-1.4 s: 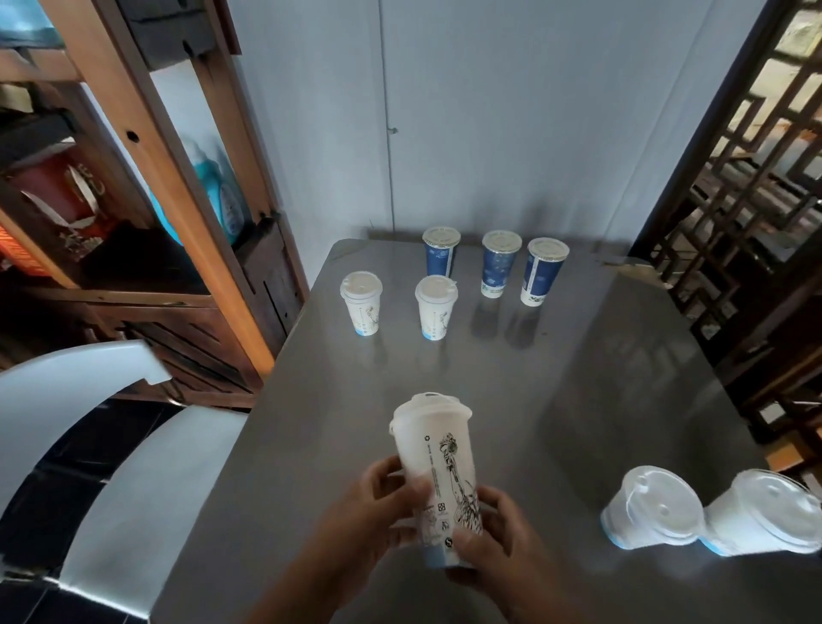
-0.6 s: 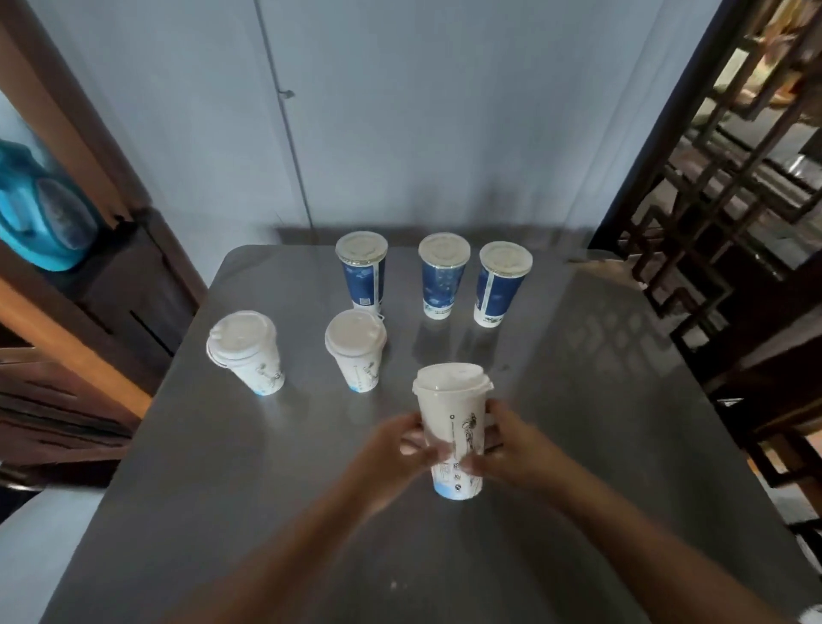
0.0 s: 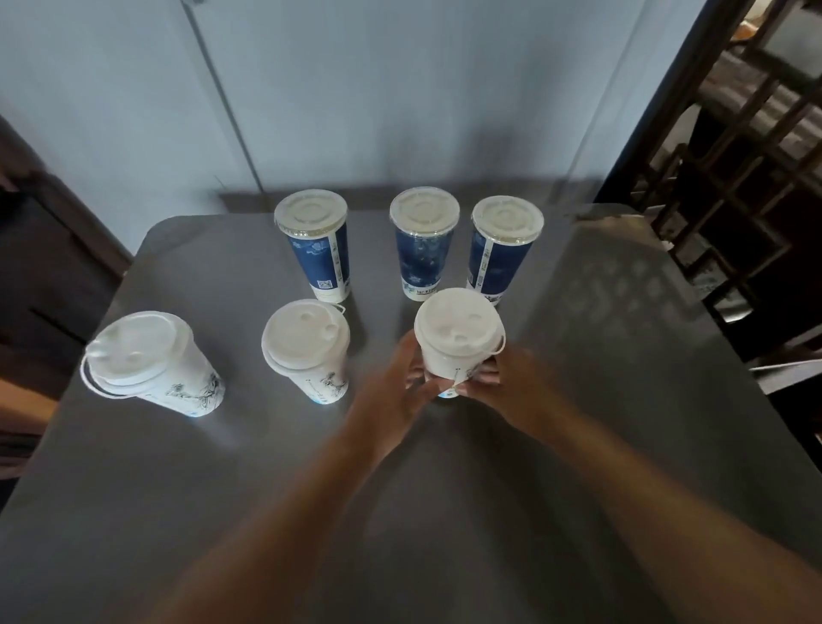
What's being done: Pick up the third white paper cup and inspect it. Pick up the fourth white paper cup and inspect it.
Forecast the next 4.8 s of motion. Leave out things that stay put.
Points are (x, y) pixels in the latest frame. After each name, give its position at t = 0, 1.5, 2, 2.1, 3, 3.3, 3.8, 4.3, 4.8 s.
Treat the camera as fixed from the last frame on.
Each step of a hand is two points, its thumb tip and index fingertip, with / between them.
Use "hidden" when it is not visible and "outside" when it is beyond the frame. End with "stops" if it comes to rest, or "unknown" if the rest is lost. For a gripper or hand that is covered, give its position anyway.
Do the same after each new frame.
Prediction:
left hand: (451, 381)/(431, 330) outside outside outside unknown
right hand: (453, 392)/(460, 335) outside outside outside unknown

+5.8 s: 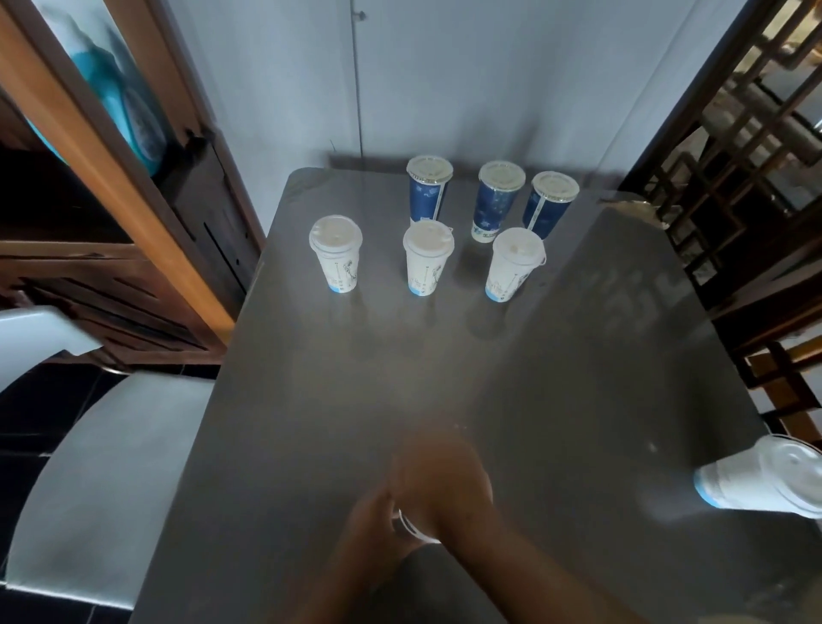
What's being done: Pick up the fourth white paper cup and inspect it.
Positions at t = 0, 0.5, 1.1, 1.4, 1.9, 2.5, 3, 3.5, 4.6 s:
white lidded paper cup: (424, 515) (427, 519) outside outside (417, 543) (404, 577) (408, 556) (390, 554) (400, 562)
left hand: (428, 517)/(417, 485) (430, 504)/(421, 481) (440, 606)/(436, 534) (439, 600)/(436, 531) (394, 558)/(394, 515) (334, 477)/(364, 469) (322, 468)/(360, 453) (315, 465)/(357, 440) (370, 457)/(400, 459)
right hand: (395, 454)/(408, 460) (395, 449)/(409, 454) (433, 504)/(419, 463) (427, 490)/(416, 450) (464, 516)/(462, 513) (446, 552)/(456, 510) (461, 560)/(470, 526) (447, 547)/(447, 516) (407, 575)/(424, 522)

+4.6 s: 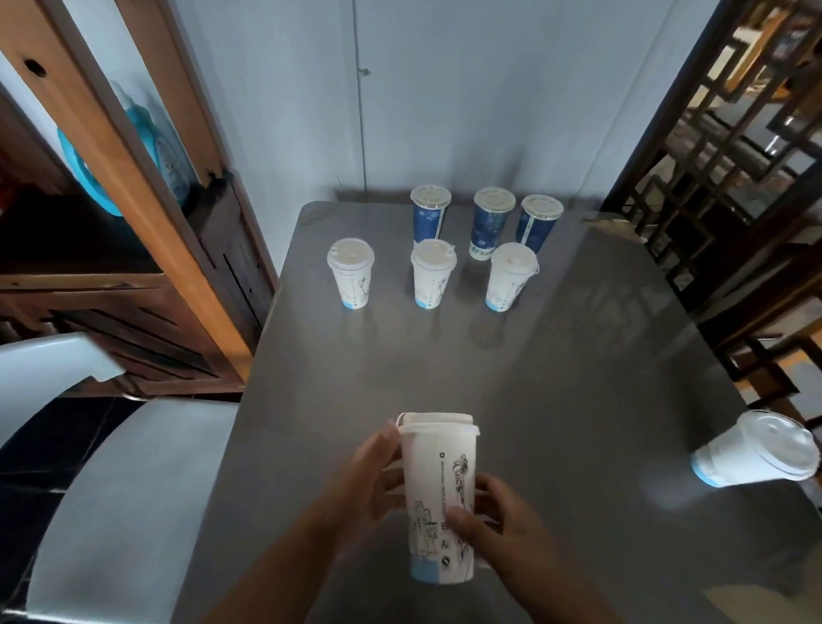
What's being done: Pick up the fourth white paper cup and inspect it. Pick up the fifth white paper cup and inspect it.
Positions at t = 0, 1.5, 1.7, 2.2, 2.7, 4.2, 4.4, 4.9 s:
white lidded paper cup: (439, 497) (583, 273) stops
white lidded paper cup: (755, 450) (755, 450) (755, 450) (755, 450) (711, 450) (471, 480) (461, 469) (458, 465)
left hand: (402, 428)/(425, 435) (570, 304)/(558, 283) (551, 321)/(545, 305) (725, 491)/(711, 435) (718, 481)/(715, 440) (480, 515)/(458, 449) (471, 513)/(456, 454) (464, 505)/(453, 451)
right hand: (442, 520)/(451, 484) (575, 304)/(583, 275) (591, 320)/(600, 302) (772, 410)/(764, 378) (735, 436)/(736, 397) (466, 417)/(461, 387) (458, 461)/(459, 401) (452, 489)/(459, 417)

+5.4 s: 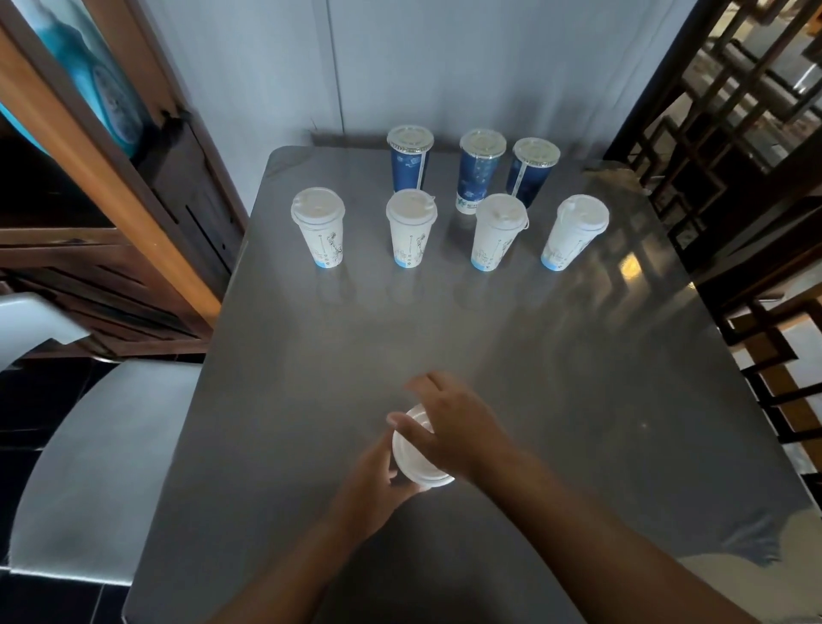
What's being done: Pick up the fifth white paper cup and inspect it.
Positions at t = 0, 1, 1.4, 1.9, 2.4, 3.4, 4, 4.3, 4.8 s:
white lidded paper cup: (420, 450) (426, 463) (423, 454) (411, 437) (379, 449) (388, 440) (384, 483) (412, 446) (422, 452)
left hand: (433, 481)/(421, 431) (426, 481)/(416, 440) (435, 509)/(424, 464) (362, 495)/(369, 472) (311, 413)/(340, 407) (306, 412)/(343, 392) (337, 401)/(376, 405) (383, 457)/(380, 424) (412, 491)/(404, 427)
right hand: (391, 415)/(409, 386) (385, 400)/(402, 404) (463, 404)/(446, 435) (455, 470)/(471, 449) (416, 502)/(435, 436) (421, 507)/(427, 453) (389, 553)/(398, 495) (415, 511)/(423, 470) (423, 488)/(430, 440)

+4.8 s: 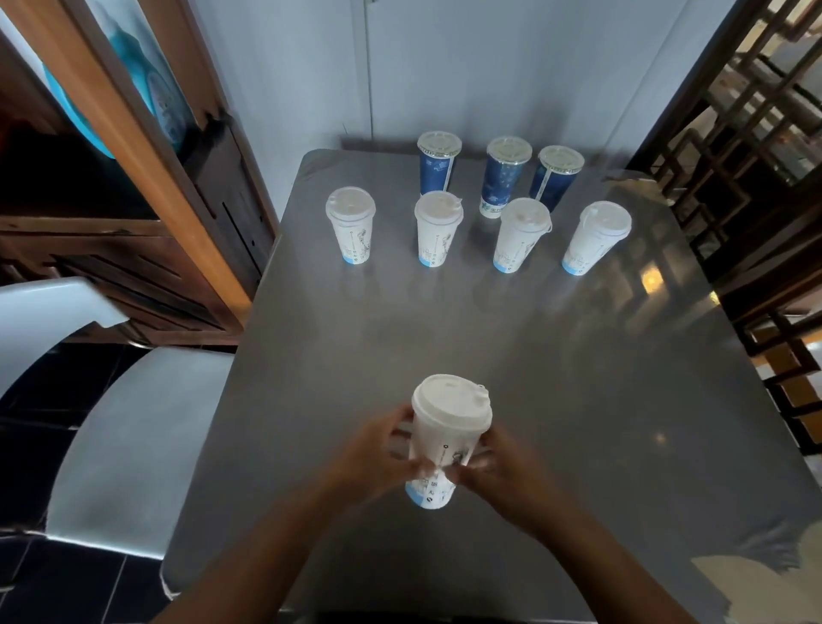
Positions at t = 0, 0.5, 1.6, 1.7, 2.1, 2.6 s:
white lidded paper cup: (444, 437) (441, 438) (479, 423) (505, 410) (631, 324) (683, 240)
left hand: (436, 470)/(430, 411) (439, 477)/(435, 411) (474, 457)/(464, 428) (500, 440)/(488, 414) (625, 353)/(626, 329) (681, 260)/(663, 246)
right hand: (446, 468)/(453, 425) (444, 474)/(451, 427) (488, 462)/(489, 429) (513, 444)/(515, 413) (636, 355)/(639, 335) (678, 268)/(694, 237)

